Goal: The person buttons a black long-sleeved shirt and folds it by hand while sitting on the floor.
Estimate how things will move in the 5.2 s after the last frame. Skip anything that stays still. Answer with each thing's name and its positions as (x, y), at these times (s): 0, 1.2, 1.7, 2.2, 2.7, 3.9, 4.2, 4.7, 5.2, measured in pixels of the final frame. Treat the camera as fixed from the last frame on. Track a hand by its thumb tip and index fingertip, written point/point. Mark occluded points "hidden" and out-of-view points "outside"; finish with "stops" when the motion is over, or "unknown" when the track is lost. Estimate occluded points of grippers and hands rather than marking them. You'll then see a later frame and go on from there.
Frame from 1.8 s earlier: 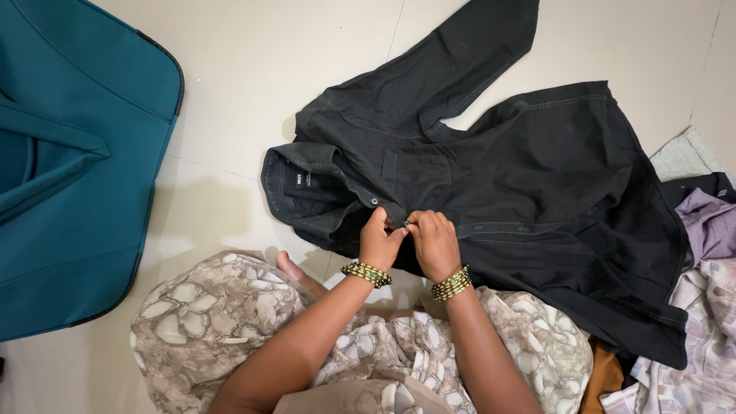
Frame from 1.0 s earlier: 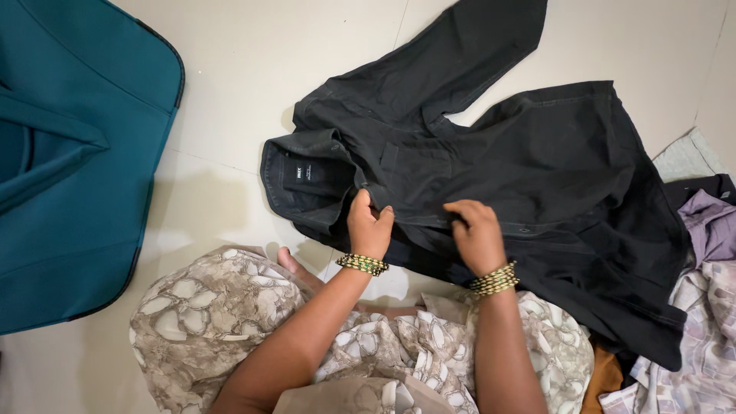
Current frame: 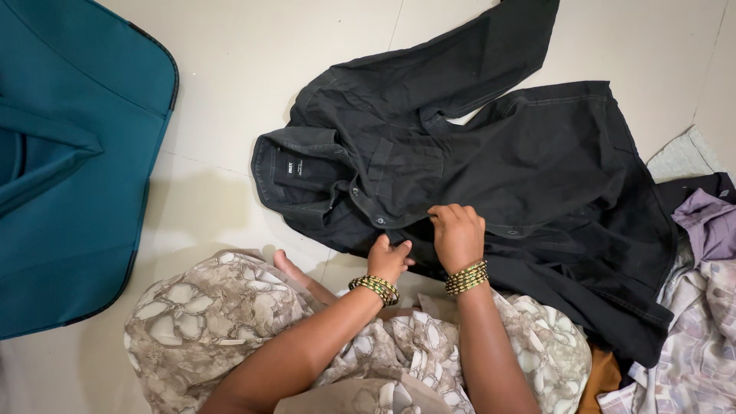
left hand: (410, 242)/(403, 242) (420, 241)/(417, 242) (415, 237)/(407, 235) (414, 233)/(409, 236) (416, 239)/(416, 237) (411, 236)/(413, 236) (411, 235)/(412, 235) (407, 223)/(410, 224) (406, 223)/(408, 223)
right hand: (433, 217)/(432, 212) (426, 233)/(426, 228) (433, 225)/(429, 232) (430, 237)/(437, 234) (427, 240)/(428, 237) (425, 235)/(429, 233) (424, 234)/(427, 234) (420, 228)/(419, 227) (416, 227)/(419, 227)

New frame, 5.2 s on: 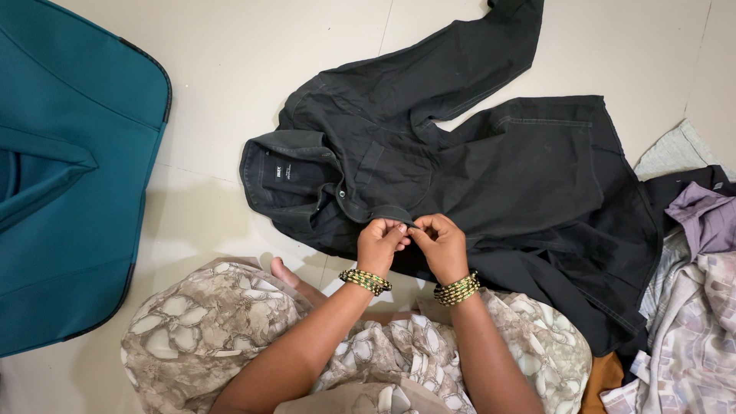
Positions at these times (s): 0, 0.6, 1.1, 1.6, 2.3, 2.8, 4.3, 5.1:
right hand: (412, 229)/(415, 229) (416, 227)/(411, 225) (411, 229)/(415, 227) (412, 231)/(416, 230) (409, 234)/(415, 231) (407, 237)/(411, 231) (401, 241)/(408, 228) (417, 226)/(411, 225)

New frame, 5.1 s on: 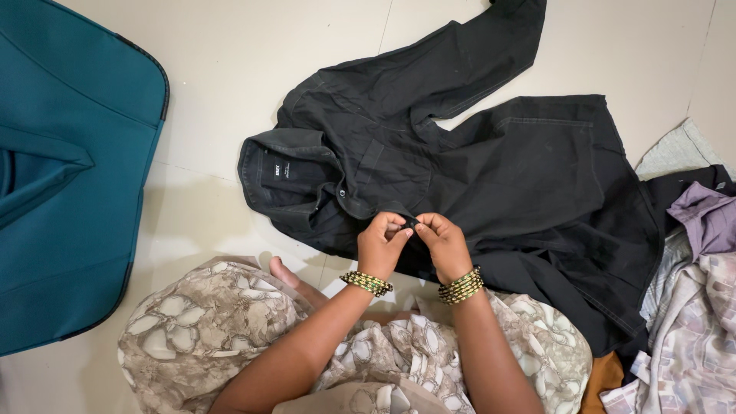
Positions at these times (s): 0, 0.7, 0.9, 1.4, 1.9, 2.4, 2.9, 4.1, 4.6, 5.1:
black long-sleeved shirt: (463, 179) (462, 178) (463, 178) (462, 178) (463, 178) (463, 178) (462, 180) (464, 180) (466, 183) (444, 196)
left hand: (409, 230)/(402, 221) (406, 229)/(406, 222) (406, 230)/(406, 226) (406, 229)/(406, 225) (405, 228)/(405, 228) (404, 229)/(405, 228) (400, 232)/(404, 232) (407, 235)/(397, 227) (398, 228)/(387, 209) (367, 211)/(349, 196)
right hand: (418, 226)/(412, 225) (419, 225)/(421, 225) (415, 228)/(420, 226) (415, 227)/(413, 226) (414, 233)/(413, 228) (416, 231)/(411, 229) (412, 233)/(413, 233) (417, 230)/(415, 234) (440, 236)/(430, 214) (578, 239)/(569, 227)

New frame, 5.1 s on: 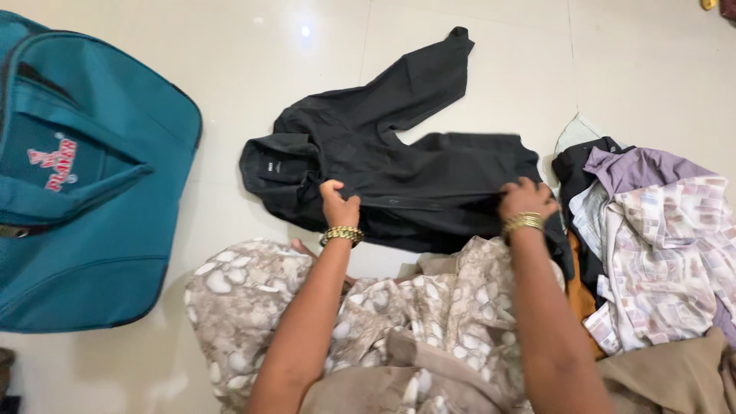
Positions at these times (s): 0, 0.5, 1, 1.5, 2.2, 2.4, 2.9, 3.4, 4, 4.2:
black long-sleeved shirt: (408, 178) (392, 189) (394, 178) (392, 173) (389, 170) (390, 169) (389, 168) (385, 167) (398, 171) (396, 172)
left hand: (353, 196)/(339, 185) (359, 186)/(360, 180) (358, 202)/(360, 201) (365, 209)/(366, 197) (361, 198)/(363, 194) (370, 199)/(370, 194) (382, 205)/(375, 203) (382, 202)/(376, 201) (398, 223)/(392, 225) (395, 225)/(393, 224)
right hand: (511, 195)/(503, 190) (443, 217)/(453, 197) (407, 202)/(406, 194) (379, 211)/(378, 190) (389, 197)/(388, 194) (390, 196)/(387, 196) (387, 203)/(383, 199) (389, 196)/(393, 196) (407, 214)/(411, 212) (397, 224)/(399, 224)

